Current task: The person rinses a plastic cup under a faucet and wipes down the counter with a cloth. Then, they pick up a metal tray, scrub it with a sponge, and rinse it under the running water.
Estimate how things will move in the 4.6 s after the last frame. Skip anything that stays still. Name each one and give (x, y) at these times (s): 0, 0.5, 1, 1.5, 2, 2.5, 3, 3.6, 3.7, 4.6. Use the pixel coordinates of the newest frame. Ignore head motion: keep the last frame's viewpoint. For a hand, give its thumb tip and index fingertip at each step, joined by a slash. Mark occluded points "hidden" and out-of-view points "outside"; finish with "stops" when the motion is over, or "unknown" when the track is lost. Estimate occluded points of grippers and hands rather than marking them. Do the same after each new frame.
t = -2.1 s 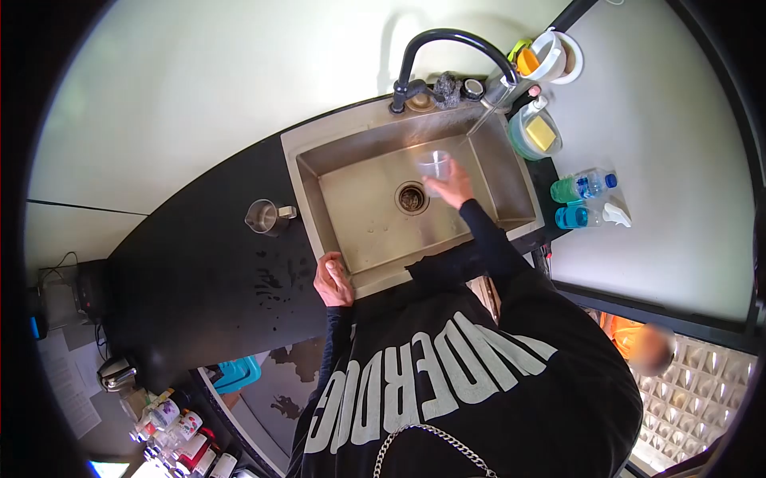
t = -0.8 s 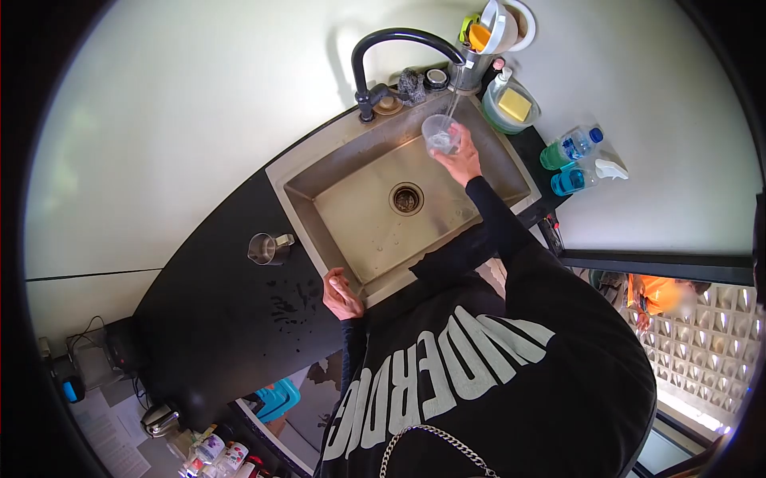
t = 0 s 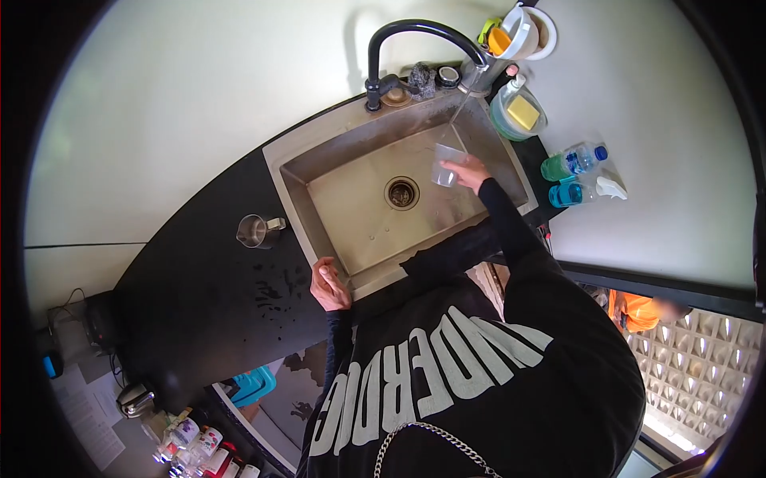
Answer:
clear plastic cup: (448, 166) (450, 122) (450, 159) (432, 168) (457, 132) (450, 133) (454, 187) (464, 118) (461, 118) (415, 147)
right hand: (442, 161)/(454, 162) (439, 136)/(465, 117) (456, 158)/(456, 163) (443, 160)/(445, 170) (445, 147)/(473, 126) (442, 154)/(461, 123) (459, 195)/(434, 187) (447, 137)/(472, 116) (446, 137)/(470, 114) (412, 169)/(413, 131)

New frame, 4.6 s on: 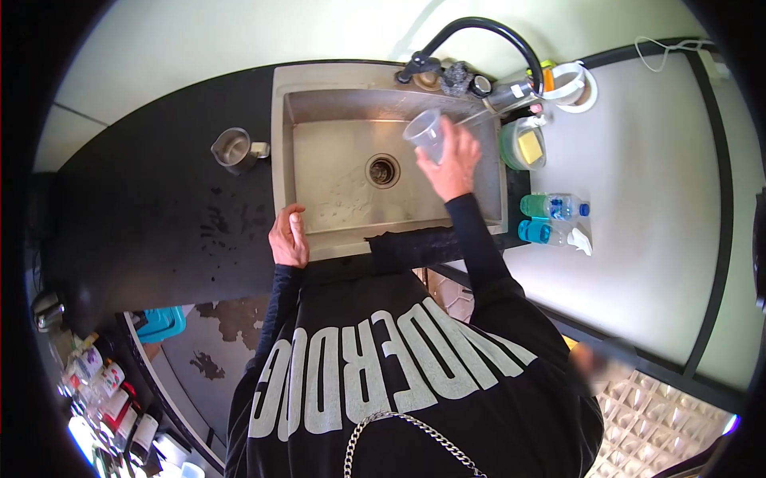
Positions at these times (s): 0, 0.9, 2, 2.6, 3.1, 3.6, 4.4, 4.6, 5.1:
clear plastic cup: (427, 134) (374, 62) (355, 56) (355, 56) (371, 58) stops
black cloth: (415, 247) (415, 247) (415, 247) (415, 247) (415, 247) (415, 247) (415, 247) (489, 246) (415, 254)
left hand: (294, 212)/(300, 212) (299, 213)/(296, 212) (302, 213)/(300, 211) (300, 214)/(299, 211) (299, 214)/(296, 213) (299, 212)/(299, 210) (308, 209)/(303, 206) (322, 216)/(318, 210) (402, 267)/(384, 237)
right hand: (422, 151)/(444, 118) (352, 73)/(395, 57) (446, 59)/(450, 53) (359, 73)/(412, 72) (342, 69)/(378, 55) (390, 177)/(389, 165) (439, 251)/(460, 228) (476, 244)/(499, 226) (395, 273)/(396, 245)

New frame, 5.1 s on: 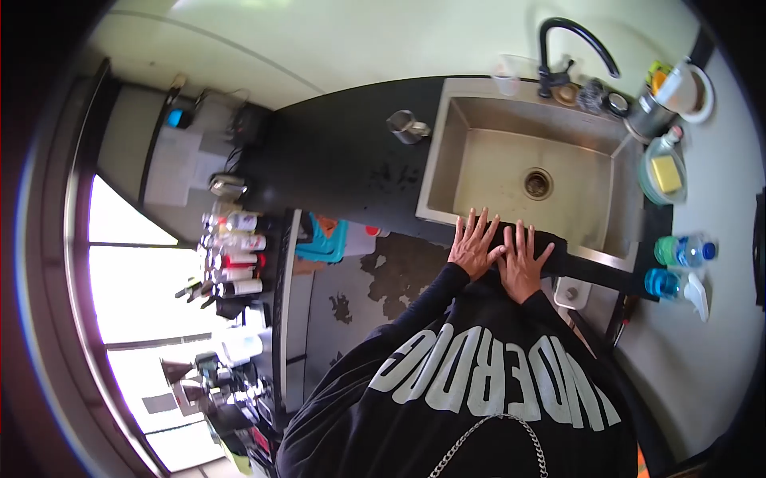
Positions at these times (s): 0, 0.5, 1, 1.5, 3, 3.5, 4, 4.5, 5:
small steel pitcher: (406, 127) (406, 127) (406, 127) (406, 127) (317, 86) (278, 169) (287, 164) (281, 178) (279, 184)
black cloth: (522, 245) (444, 226) (371, 165) (386, 124) (426, 100) (438, 105) (429, 200) (367, 118) (387, 124)
left hand: (504, 250)/(497, 217) (398, 273)/(385, 250) (296, 248)/(297, 229) (282, 230)/(288, 213) (311, 94)/(296, 63) (271, 172)/(260, 152) (280, 169)/(271, 143) (277, 178)/(263, 159) (277, 179)/(258, 170)
right hand: (501, 258)/(508, 231) (406, 237)/(403, 210) (336, 162)/(342, 146) (340, 134)/(348, 114) (393, 91)/(410, 79) (401, 95)/(422, 84) (391, 171)/(411, 162) (328, 110)/(340, 96) (354, 117)/(352, 106)

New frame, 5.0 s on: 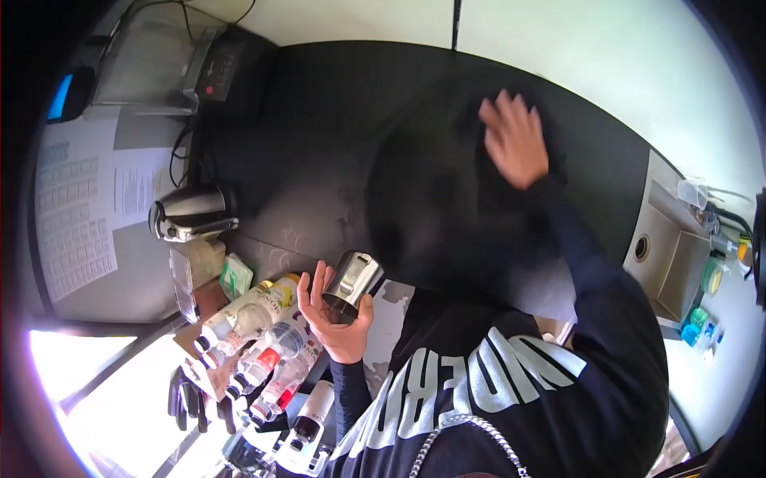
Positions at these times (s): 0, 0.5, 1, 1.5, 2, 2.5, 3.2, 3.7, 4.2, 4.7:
small steel pitcher: (352, 284) (356, 282) (355, 295) (362, 290) (352, 298) (367, 292) (382, 304) (408, 305) (449, 303) (555, 415)
black cloth: (509, 137) (410, 225) (314, 233) (282, 102) (288, 65) (245, 142) (298, 215) (541, 271) (505, 286) (541, 370)
left hand: (366, 296)/(304, 274) (364, 296)/(298, 277) (370, 310)/(305, 291) (377, 309)/(318, 285) (363, 315)/(316, 296) (378, 308)/(331, 287) (388, 326)/(344, 294) (428, 334)/(365, 295) (468, 352)/(450, 294) (560, 463)/(589, 446)
right hand: (490, 133)/(487, 107) (411, 253)/(383, 241) (313, 252)/(290, 248) (266, 114)/(270, 90) (276, 77)/(280, 57) (232, 159)/(227, 140) (293, 240)/(271, 230) (516, 285)/(519, 257) (474, 291)/(487, 269) (537, 378)/(553, 364)

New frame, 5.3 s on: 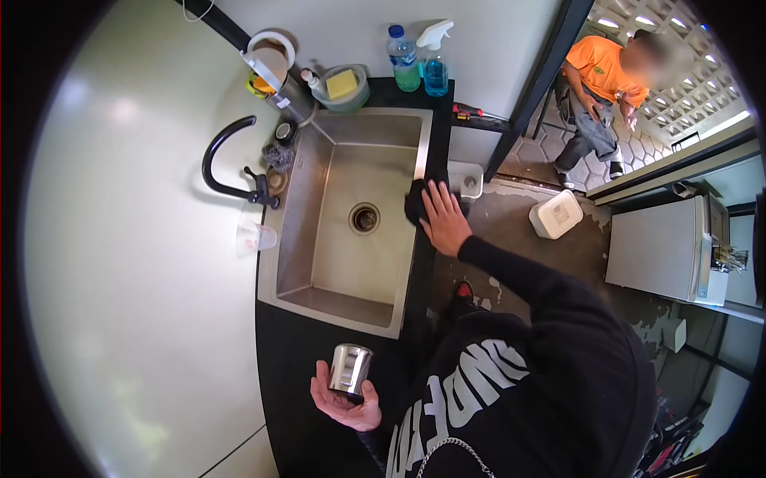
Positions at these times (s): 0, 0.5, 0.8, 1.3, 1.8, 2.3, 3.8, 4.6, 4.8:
small steel pitcher: (349, 370) (355, 375) (347, 377) (336, 383) (343, 404) (333, 402) (555, 290) (700, 315) (706, 305)
black cloth: (425, 203) (433, 152) (441, 119) (405, 323) (326, 267) (367, 340) (588, 291) (606, 373) (618, 373)
left hand: (365, 382)/(311, 378) (372, 384)/(316, 381) (367, 391)/(314, 381) (349, 392)/(311, 386) (357, 409)/(327, 411) (343, 407)/(314, 410) (556, 301)/(563, 270) (697, 319)/(708, 307) (703, 310)/(712, 298)
right hand: (422, 223)/(424, 193) (427, 164)/(432, 138) (429, 126)/(433, 106) (405, 339)/(391, 321) (300, 279)/(293, 258) (361, 362)/(348, 355) (596, 295)/(591, 286) (608, 385)/(608, 375) (618, 387)/(617, 376)

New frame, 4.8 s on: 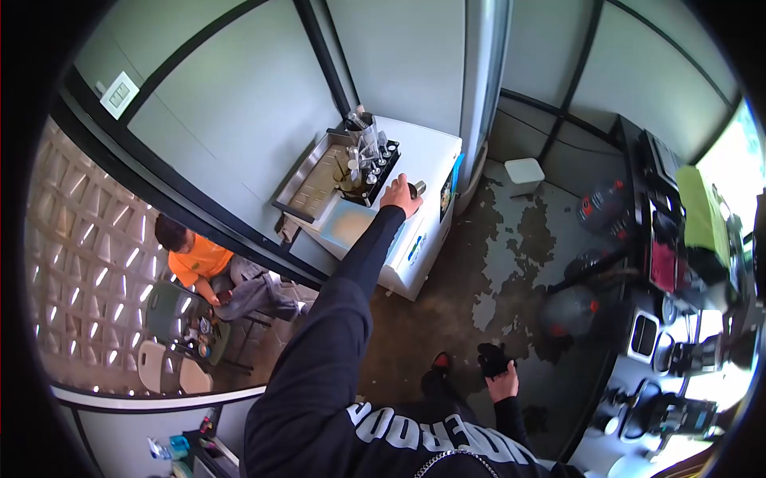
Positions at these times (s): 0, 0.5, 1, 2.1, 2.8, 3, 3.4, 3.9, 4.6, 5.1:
black cloth: (492, 358) (465, 296) (323, 365) outside outside outside outside outside outside outside
left hand: (419, 199)/(402, 178) (423, 251)/(420, 230) (317, 367)/(309, 362) outside outside outside outside outside outside outside
right hand: (512, 361)/(499, 356) (466, 304)/(462, 307) (311, 354)/(311, 359) outside outside outside outside outside outside outside

